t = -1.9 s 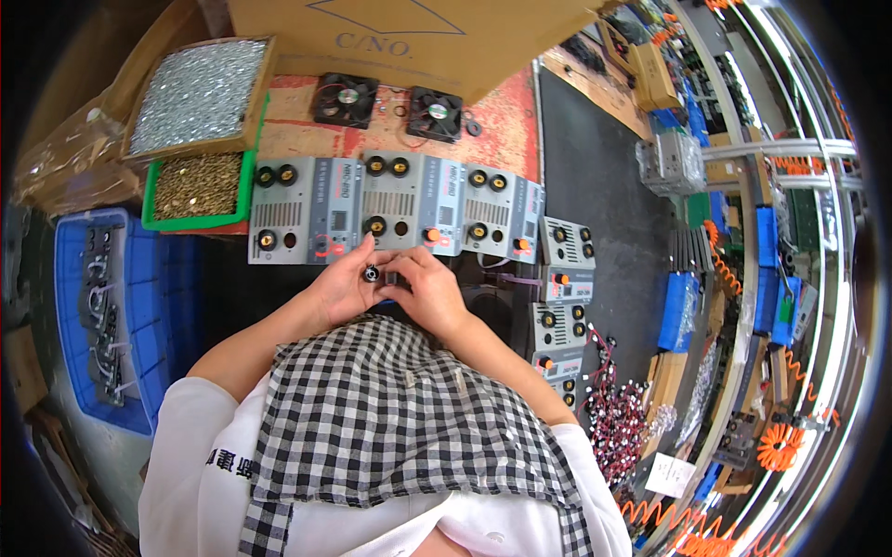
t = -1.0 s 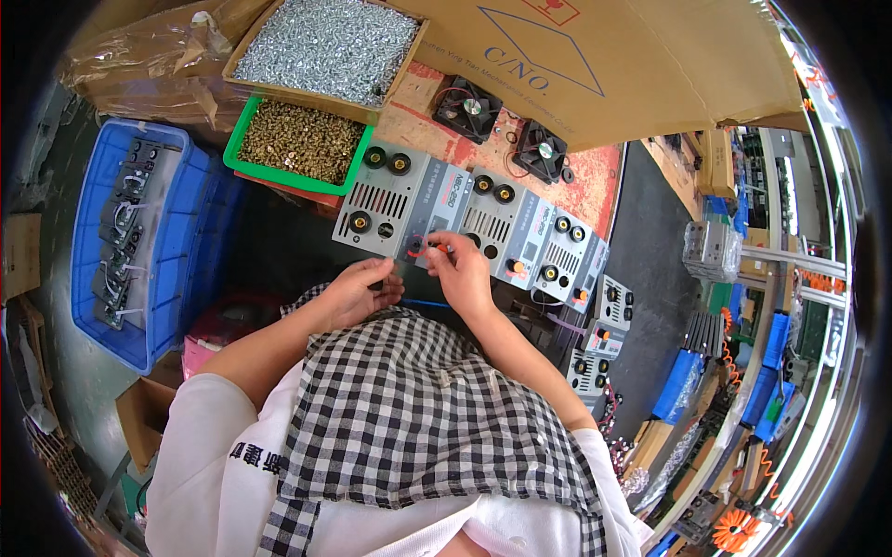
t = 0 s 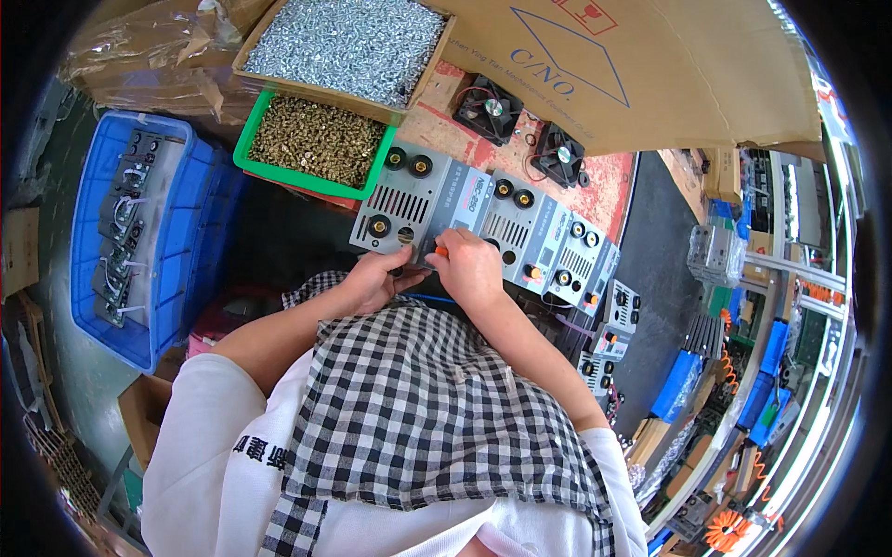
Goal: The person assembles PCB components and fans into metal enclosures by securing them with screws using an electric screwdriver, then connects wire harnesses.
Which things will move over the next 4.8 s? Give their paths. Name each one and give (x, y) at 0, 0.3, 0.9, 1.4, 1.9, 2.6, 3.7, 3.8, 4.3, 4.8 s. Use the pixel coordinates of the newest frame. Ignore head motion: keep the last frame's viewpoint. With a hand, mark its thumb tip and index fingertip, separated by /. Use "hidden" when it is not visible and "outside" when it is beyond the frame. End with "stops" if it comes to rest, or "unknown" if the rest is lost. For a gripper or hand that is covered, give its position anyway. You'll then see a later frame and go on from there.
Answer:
orange and black electric screwdriver: hidden hidden hidden hidden hidden hidden (163, 471) (167, 481) outside outside
small black knob: hidden hidden hidden (476, 339) (511, 485) outside hidden hidden hidden hidden
handful of silver screws: hidden hidden hidden hidden hidden hidden (477, 527) (485, 518) (537, 459) (534, 256)
left hand: (408, 247)/(418, 249) (409, 243)/(418, 242) (407, 248)/(432, 277) (364, 65)/(384, 31) (349, 35)/(356, 24) (623, 217)/(616, 227) (488, 536)/(468, 538) (495, 527)/(475, 528) (548, 467)/(543, 470) (573, 224)/(572, 242)
right hand: (433, 260)/(446, 250) (431, 255)/(445, 247) (406, 306)/(408, 283) (473, 341)/(478, 335) (495, 393)/(494, 390) outside (172, 485)/(163, 472) (182, 494)/(172, 482) (355, 552)/outside outside/(512, 556)

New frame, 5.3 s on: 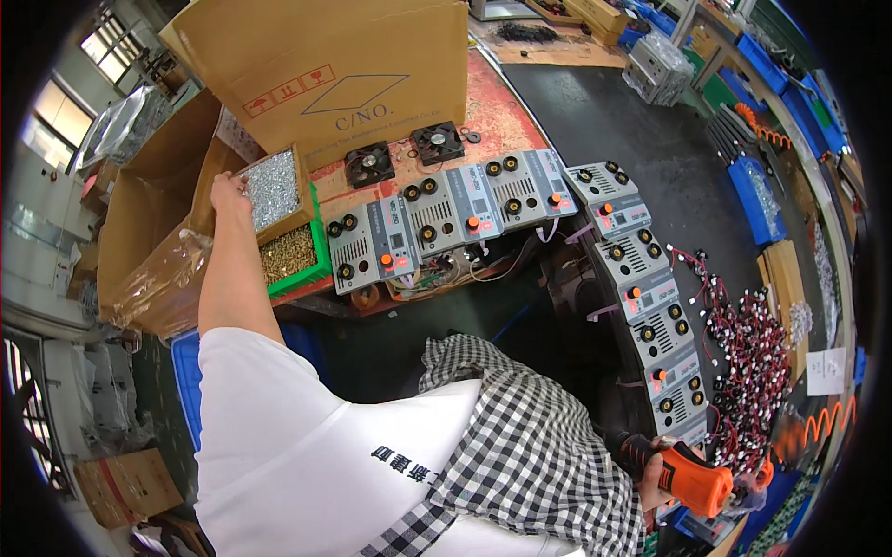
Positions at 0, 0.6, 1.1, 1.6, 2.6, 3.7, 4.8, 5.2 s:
orange and black electric screwdriver: (679, 473) (705, 515) outside outside outside outside (721, 549) (723, 542)
round socket connector with red wires: hidden hidden hidden hidden (706, 441) (654, 493) (663, 486) (666, 484)
left hand: (230, 173)/(234, 169) (528, 244)/(530, 250) (654, 489)/(651, 491) (671, 470)/(664, 468) (702, 439)/(703, 432) (646, 495)/(643, 495) (654, 492)/(652, 489) (658, 482)/(657, 479)
right hand: (653, 457)/(679, 443) (696, 506)/(728, 501) outside outside outside unknown

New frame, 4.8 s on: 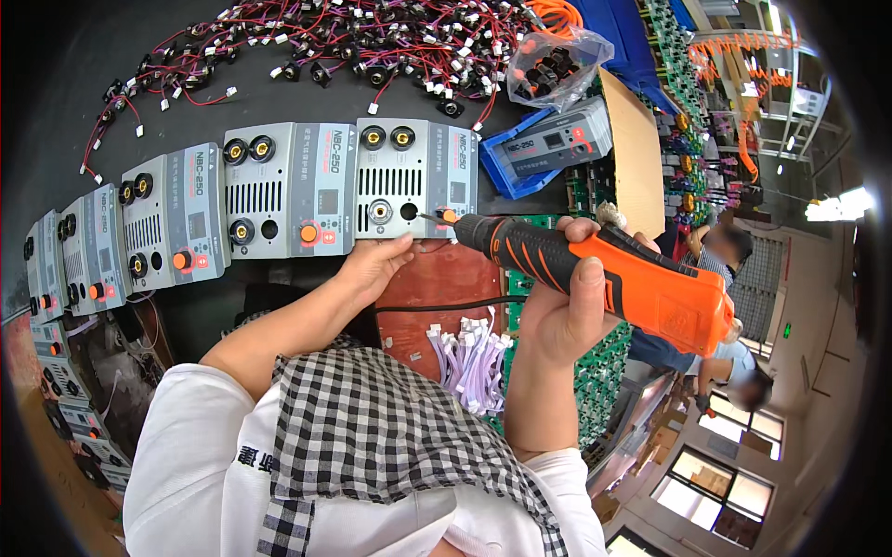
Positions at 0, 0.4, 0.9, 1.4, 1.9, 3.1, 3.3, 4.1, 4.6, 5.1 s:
orange and black electric screwdriver: (596, 272) (582, 265) (565, 239) (539, 196) (607, 358) (586, 317) (582, 306) (550, 281) (513, 260) (574, 364)
handful of silver screws: hidden (385, 253) (389, 252) (394, 252) (383, 293) (372, 290) (371, 298) (385, 256) (389, 255) (335, 281)
round socket connector with red wires: (387, 249) (400, 218) stops
left hand: (410, 234)/(408, 228) (394, 224)/(394, 217) (396, 228)/(397, 217) (398, 227)/(402, 211) (389, 269)/(400, 271) (388, 261)/(390, 277) (393, 273)/(388, 292) (391, 226)/(400, 225) (395, 228)/(400, 224) (378, 272)/(390, 274)
right hand: (584, 266)/(641, 231) (551, 252)/(621, 219) (514, 217)/(593, 187) (441, 193)/(505, 134) (606, 364)/(658, 324) (582, 334)/(644, 264) (578, 330)/(632, 249) (494, 269)/(581, 234) (430, 246)/(488, 203) (578, 383)/(646, 320)

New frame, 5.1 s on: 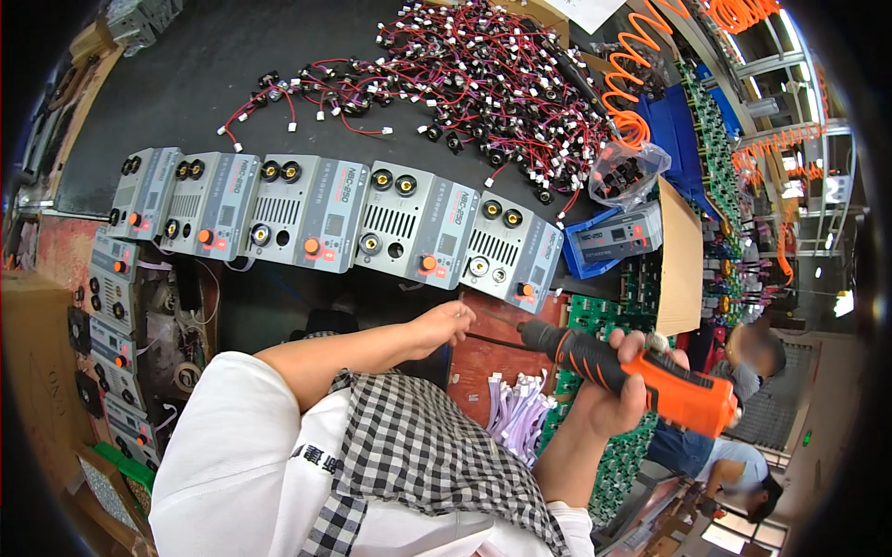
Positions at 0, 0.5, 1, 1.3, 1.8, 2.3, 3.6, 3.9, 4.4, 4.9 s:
orange and black electric screwdriver: (630, 373) (603, 410) (583, 349) (580, 298) (576, 232) (586, 261) (579, 292) (536, 230) (514, 218) (497, 210)
handful of silver screws: (437, 311) (382, 317) (355, 268) (358, 252) (359, 210) hidden hidden hidden (387, 290) (389, 292)
round socket connector with red wires: hidden hidden hidden hidden hidden hidden (379, 283) (386, 276) (400, 261) (401, 262)
left hand: (467, 316)/(475, 321) (396, 283)/(401, 298) (369, 237)/(382, 242) (371, 223)/(375, 236) (376, 167)/(390, 192) (374, 124)/(362, 112) (393, 284)/(391, 280) (391, 265)/(396, 271) (392, 272)/(399, 264) (394, 273)/(400, 261)
right hand: (634, 380)/(677, 347) (612, 433)/(658, 374) (589, 381)/(672, 307) (579, 328)/(669, 257) (563, 255)/(647, 203) (577, 273)/(658, 247) (557, 292)/(624, 239) (508, 223)/(574, 180) (479, 214)/(538, 171) (458, 211)/(512, 163)

